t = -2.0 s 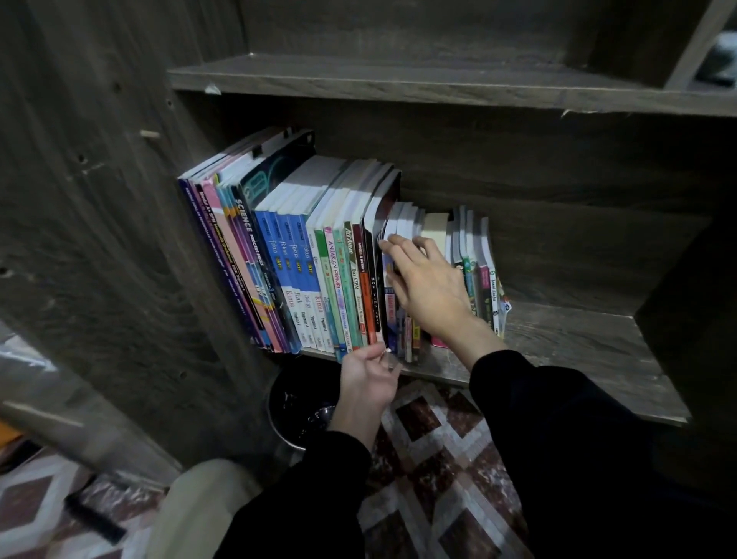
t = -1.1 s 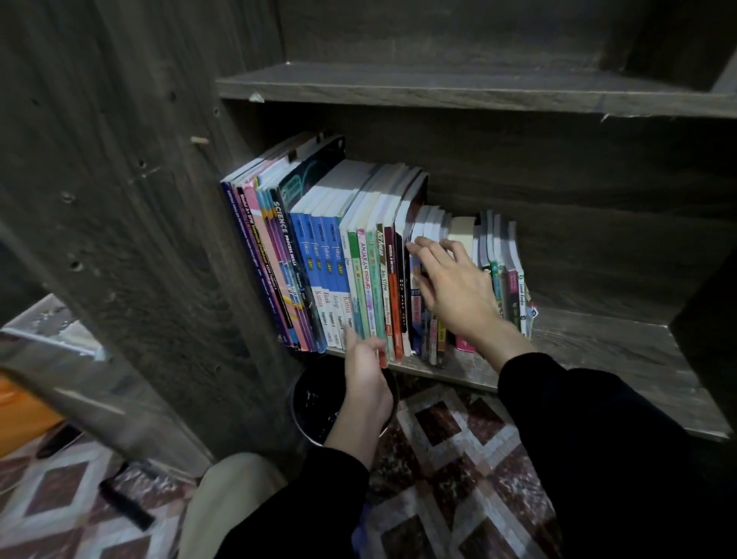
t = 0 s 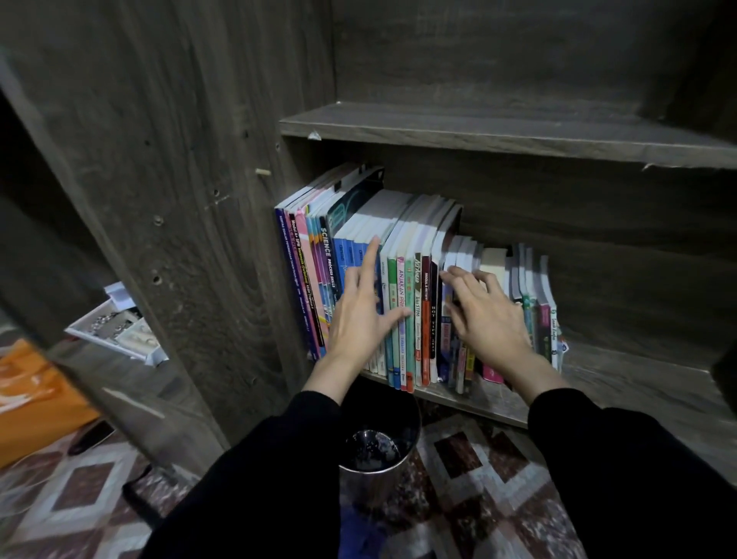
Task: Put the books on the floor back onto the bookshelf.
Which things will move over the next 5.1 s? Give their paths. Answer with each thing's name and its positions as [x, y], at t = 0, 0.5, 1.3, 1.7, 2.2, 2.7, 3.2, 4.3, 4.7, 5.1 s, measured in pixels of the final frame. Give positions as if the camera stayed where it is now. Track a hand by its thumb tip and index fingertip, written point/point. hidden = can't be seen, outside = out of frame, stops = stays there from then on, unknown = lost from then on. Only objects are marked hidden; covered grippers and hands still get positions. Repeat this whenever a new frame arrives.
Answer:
left hand: [411, 308]/[371, 232] [398, 301]/[380, 231] [376, 291]/[365, 263] [364, 278]/[375, 225] [356, 308]/[365, 263] [383, 314]/[379, 276] [396, 318]/[390, 271] [384, 294]/[392, 238] [388, 299]/[390, 239] [386, 303]/[389, 240]

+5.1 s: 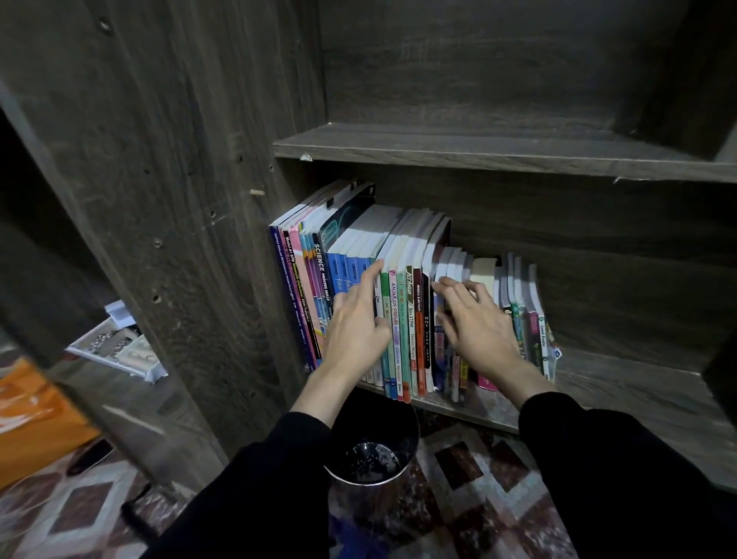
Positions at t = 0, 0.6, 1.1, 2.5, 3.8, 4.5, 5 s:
left hand: [379, 315]/[380, 254] [412, 320]/[379, 253] [385, 316]/[384, 252] [387, 311]/[369, 242] [453, 338]/[447, 289] [460, 334]/[452, 270] [457, 339]/[447, 272]
right hand: [436, 311]/[433, 280] [436, 312]/[433, 277] [441, 307]/[437, 252] [421, 326]/[407, 251] [466, 345]/[468, 286] [466, 408]/[469, 387] [459, 366]/[467, 369]

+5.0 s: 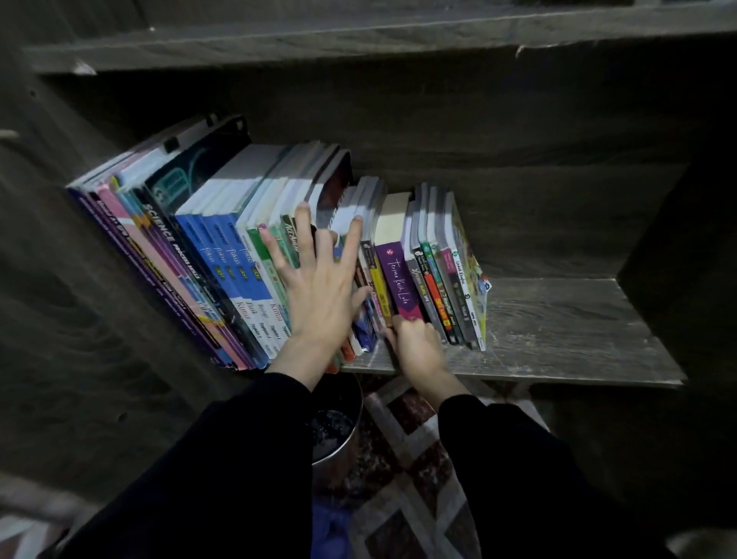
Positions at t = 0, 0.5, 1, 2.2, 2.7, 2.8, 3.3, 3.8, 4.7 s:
thick purple and pink novel: [395, 265] [395, 265] [421, 239] [509, 238] [501, 244] [486, 259] [452, 256] [446, 256] [455, 236]
left hand: [373, 293]/[347, 217] [364, 284]/[347, 223] [424, 276]/[413, 240] [451, 133]/[438, 67] [488, 243]/[468, 197] [478, 262]/[460, 216] [408, 305]/[392, 305] [405, 301]/[388, 305] [395, 317]/[354, 304]
right hand: [384, 321]/[395, 322] [409, 287]/[413, 240] [446, 273]/[452, 230] [457, 289]/[452, 256] [446, 323]/[484, 261] [446, 331]/[475, 271] [435, 315]/[461, 254] [437, 324]/[466, 273] [398, 288]/[376, 224]

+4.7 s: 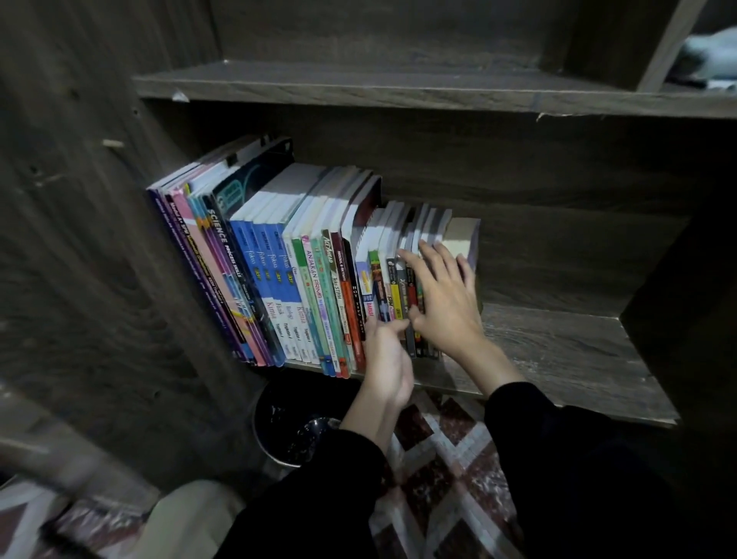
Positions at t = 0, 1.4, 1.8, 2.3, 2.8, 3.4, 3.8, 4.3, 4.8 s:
slim gray paperback with yellow spine mark: [403, 290] [404, 285] [402, 292] [428, 397] [553, 309] [474, 284] [482, 336] stops
left hand: [411, 329]/[372, 315] [394, 298]/[394, 250] [408, 307]/[397, 293] [398, 302]/[397, 277] [546, 292]/[538, 253] [403, 312]/[402, 298] [400, 342]/[392, 329] [417, 351]/[393, 333] [408, 324]/[396, 285]
right hand: [415, 304]/[401, 245] [434, 292]/[412, 239] [431, 297]/[410, 240] [443, 366]/[408, 287] [507, 347]/[541, 277] [455, 338]/[480, 265] [449, 370]/[452, 345] [413, 363]/[431, 328] [425, 337]/[440, 339]

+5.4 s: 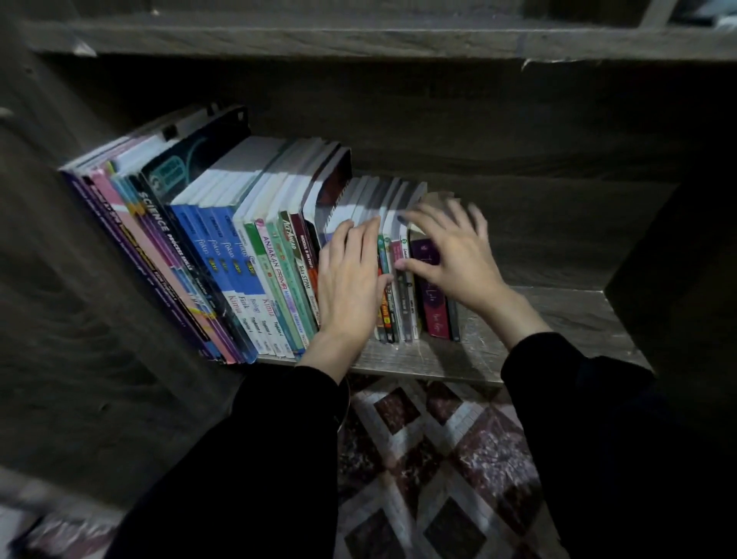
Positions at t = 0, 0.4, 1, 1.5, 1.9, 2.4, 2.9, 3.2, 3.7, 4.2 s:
dark Cerita Hantu Thailand book: [402, 290] [402, 290] [406, 275] [365, 387] [341, 435] [450, 366] [423, 268] [423, 280] [409, 283] [400, 293]
left hand: [391, 279]/[369, 218] [387, 274]/[385, 223] [418, 282]/[395, 227] [343, 309]/[352, 258] [323, 278]/[340, 230] [369, 222]/[386, 179] [396, 192]/[401, 144] [403, 268]/[398, 214] [404, 314]/[374, 231] [368, 288]/[360, 225]
right hand: [397, 260]/[406, 208] [400, 261]/[396, 209] [424, 266]/[407, 218] [421, 264]/[401, 214] [407, 262]/[395, 220] [435, 254]/[444, 238] [431, 255]/[441, 237] [424, 252]/[427, 232] [428, 265]/[414, 219] [399, 273]/[395, 211]

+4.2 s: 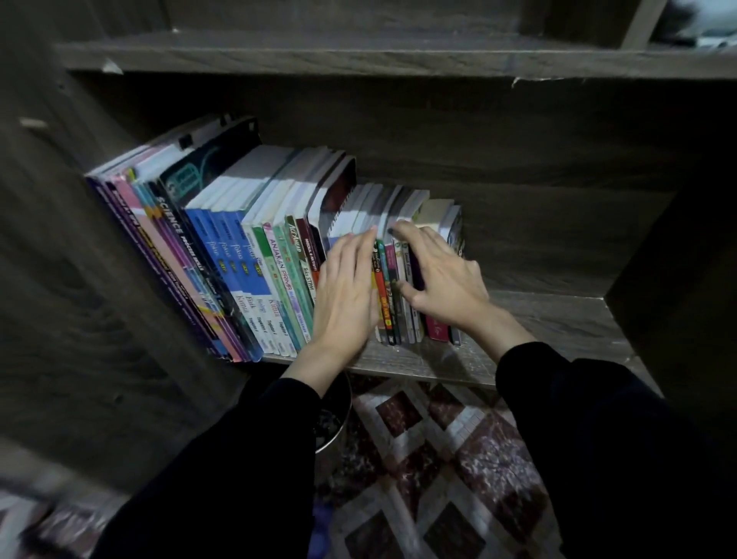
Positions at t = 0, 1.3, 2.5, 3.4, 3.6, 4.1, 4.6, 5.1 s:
colorful comic book with green spine: [386, 282] [378, 257] [306, 331] [379, 276] [378, 275] [367, 285] [344, 296] [344, 296]
left hand: [369, 291]/[363, 230] [389, 277]/[381, 252] [308, 255]/[318, 183] [378, 248]/[378, 201] [386, 274]/[362, 226] [369, 306]/[366, 316] [375, 297]/[367, 292] [269, 296]/[252, 271]
right hand: [399, 276]/[396, 217] [408, 278]/[390, 227] [393, 271]/[383, 229] [402, 275]/[392, 233] [402, 274]/[391, 230] [394, 273]/[381, 228] [388, 279]/[373, 224] [387, 291]/[372, 227]

